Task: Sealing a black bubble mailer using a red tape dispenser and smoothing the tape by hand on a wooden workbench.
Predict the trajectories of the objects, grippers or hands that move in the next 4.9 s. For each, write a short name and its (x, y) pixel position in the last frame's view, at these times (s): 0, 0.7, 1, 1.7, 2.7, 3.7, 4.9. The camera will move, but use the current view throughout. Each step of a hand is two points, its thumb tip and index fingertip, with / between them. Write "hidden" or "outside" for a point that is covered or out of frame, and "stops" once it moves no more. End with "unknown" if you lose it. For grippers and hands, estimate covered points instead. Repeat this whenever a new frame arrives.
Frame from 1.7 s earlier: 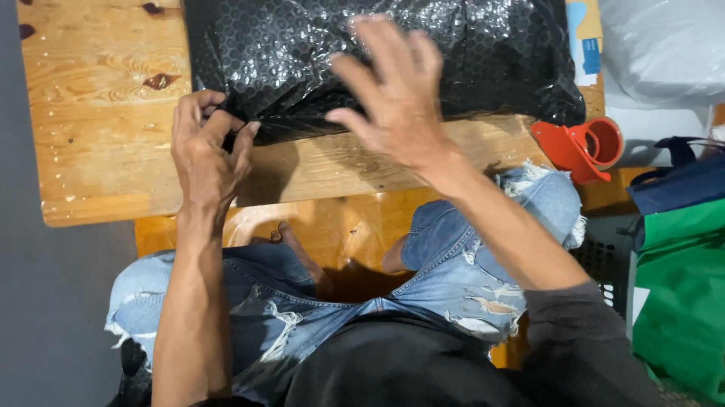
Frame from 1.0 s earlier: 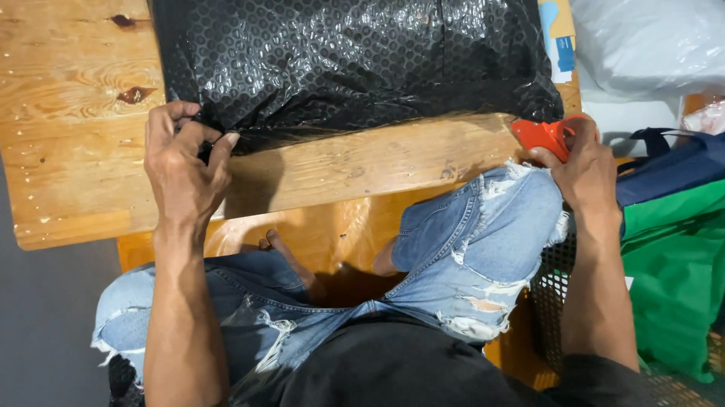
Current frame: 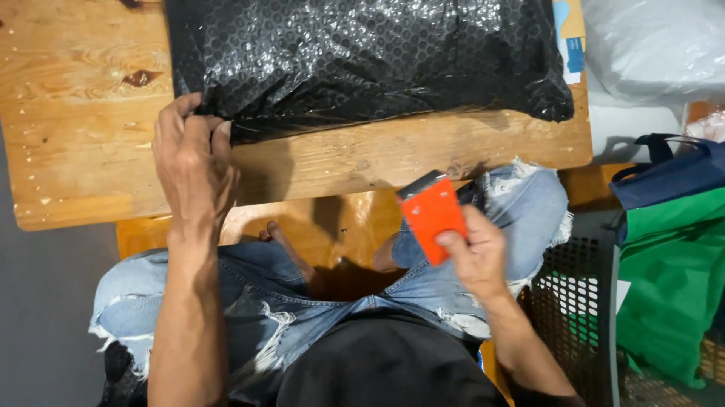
red tape dispenser: (433, 216) (365, 225) (361, 227) (356, 233) (372, 228) (581, 127) (565, 140)
strip of clear tape: hidden hidden hidden hidden hidden (335, 174) (357, 215)
left hand: (223, 122)/(214, 130) (337, 192)/(324, 161) (335, 185)/(322, 160) (314, 173)/(297, 153) (379, 246)/(402, 227) (283, 170)/(337, 146) (350, 235)/(275, 160)
right hand: (434, 230)/(436, 223) (367, 238)/(378, 235) (359, 241)/(372, 241) (350, 260)/(367, 246) (374, 248)/(380, 248) (550, 138)/(582, 152) (390, 223)/(389, 218)

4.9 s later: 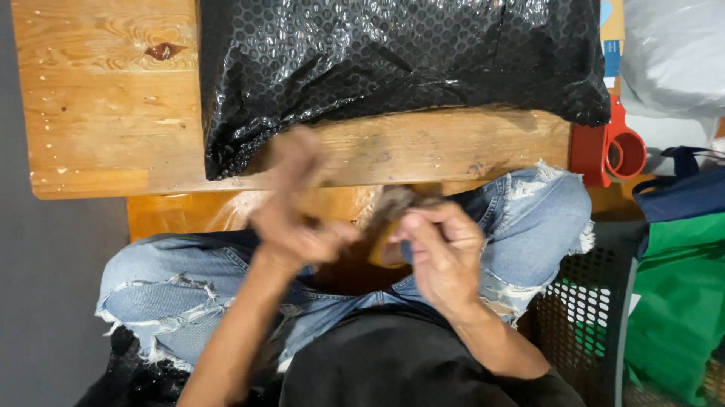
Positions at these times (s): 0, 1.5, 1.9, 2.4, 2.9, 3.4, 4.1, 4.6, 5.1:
black bubble mailer: (400, 54) (391, 41) (390, 38) (390, 36) (382, 34) (381, 32) (385, 36) (389, 32) (391, 32)
strip of clear tape: (379, 209) hidden hidden (294, 122) (265, 108) (258, 97) (277, 94) (271, 85) (266, 69)
left hand: (372, 229)/(301, 145) (266, 121)/(273, 142) (232, 99)/(245, 112) (253, 98)/(247, 96) (245, 96)/(241, 106) (241, 99)/(227, 116) (259, 97)/(243, 97) (257, 86)/(241, 86) (263, 79)/(216, 75)
right hand: (411, 220)/(411, 214) (259, 118)/(285, 2) (340, 73)/(367, 5) (298, 132)/(314, 120) (280, 109)/(279, 95) (275, 89)/(275, 77) (274, 101)/(295, 48) (279, 87)/(294, 39) (260, 81)/outside

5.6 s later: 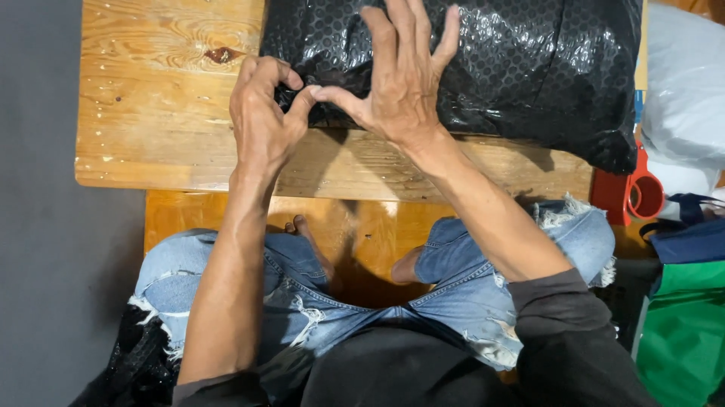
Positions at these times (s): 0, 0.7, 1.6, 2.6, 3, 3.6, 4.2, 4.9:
black bubble mailer: (451, 68) (450, 69) (448, 70) (451, 71) (458, 54) (493, 32) (509, 40) (506, 57)
left hand: (310, 87)/(294, 86) (332, 89)/(288, 87) (317, 88)/(290, 86) (328, 96)/(288, 84) (327, 99)/(279, 21) (371, 111)/(338, 36) (374, 111)/(332, 36) (335, 135)/(322, 130)
right hand: (308, 91)/(366, 14) (336, 76)/(362, 31) (316, 91)/(351, 33) (354, 79)/(350, 40) (468, 36)/outside (583, 40)/outside (404, 125)/(482, 33) (358, 133)/(383, 92)

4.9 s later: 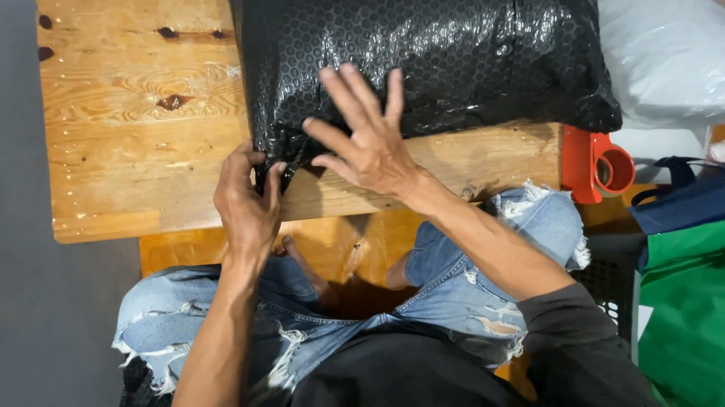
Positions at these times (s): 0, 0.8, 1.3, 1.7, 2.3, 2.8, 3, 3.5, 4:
black bubble mailer: (425, 62) (423, 70) (422, 72) (422, 72) (429, 71) (429, 77) stops
red tape dispenser: (595, 164) (595, 164) (595, 164) (595, 164) (594, 162) (631, 184) (596, 204) (385, 246) (380, 250)
left hand: (276, 163)/(263, 159) (274, 171)/(261, 168) (266, 179)/(266, 174) (267, 176)/(266, 178) (271, 180)/(269, 165) (269, 174)/(267, 175) (269, 173)/(263, 170) (317, 194)/(351, 180) (356, 205)/(352, 190)
right hand: (302, 156)/(307, 116) (279, 147)/(304, 151) (285, 173)/(253, 140) (284, 154)/(268, 131) (589, 162)/(608, 161) (632, 197)/(636, 217) (600, 232)/(595, 232) (396, 268)/(397, 267) (383, 269)/(389, 270)

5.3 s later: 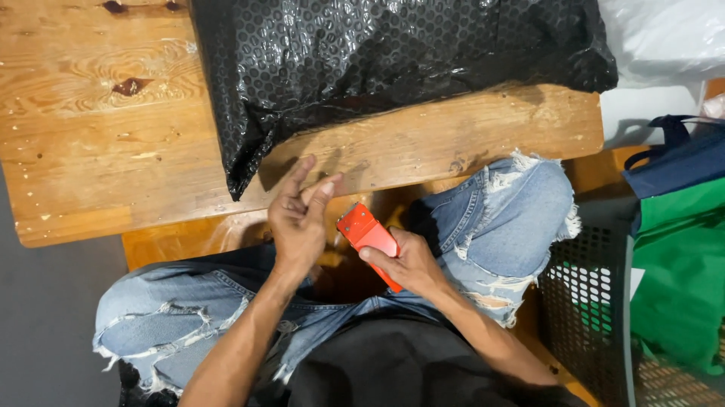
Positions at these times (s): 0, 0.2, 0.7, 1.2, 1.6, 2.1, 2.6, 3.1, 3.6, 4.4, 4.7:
black bubble mailer: (399, 50) (399, 50) (399, 50) (399, 50) (399, 50) (399, 50) (399, 50) (399, 50) (395, 49) (378, 42) (375, 40)
red tape dispenser: (370, 241) (368, 239) (375, 237) (574, 195) (598, 122) (576, 124) stops
strip of clear tape: hidden hidden hidden (337, 206) (331, 179) (339, 177) (350, 207) (319, 220) (359, 189) (239, 156) (224, 158)
left hand: (327, 187)/(309, 157) (328, 189)/(311, 160) (390, 247)/(411, 228) (349, 232)/(315, 196) (321, 229)/(312, 165) (280, 206)/(326, 155) (346, 232)/(316, 163) (346, 247)/(264, 189) (263, 166)/(250, 156) (227, 163)/(222, 166) (222, 163)/(212, 166)
right hand: (362, 253)/(384, 257) (356, 251)/(381, 252) (385, 255)/(389, 258) (555, 208)/(558, 196) (581, 130)/(603, 136) (440, 177)/(441, 162) (369, 200)/(366, 206) (348, 218)/(348, 225) (358, 194)/(363, 188) (247, 148)/(268, 156) (223, 145)/(256, 155)

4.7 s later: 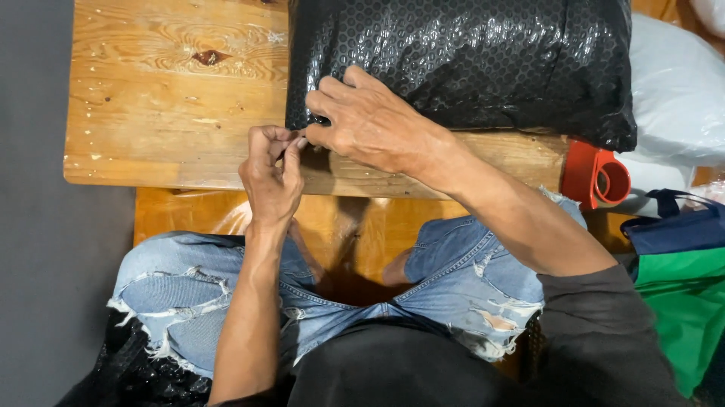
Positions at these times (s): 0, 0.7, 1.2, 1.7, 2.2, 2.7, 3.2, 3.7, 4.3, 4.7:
strip of clear tape: (304, 133) (299, 133) (311, 124) (316, 114) (315, 118) (309, 110) (306, 98) (308, 88) stops
left hand: (294, 139)/(286, 139) (324, 153)/(284, 136) (307, 138)/(283, 129) (310, 130)/(307, 127) (299, 113)/(304, 119) (297, 114)/(275, 105) (317, 139)/(307, 114) (316, 127)/(305, 110) (317, 125)/(303, 106) (308, 132)/(306, 112)
right hand: (315, 120)/(338, 135) (315, 102)/(320, 117) (324, 114)/(286, 76) (317, 121)/(330, 76) (324, 122)/(329, 123) (332, 104)/(306, 111) (322, 114)/(324, 101) (334, 127)/(318, 93) (314, 109)/(318, 109) (347, 107)/(310, 101)

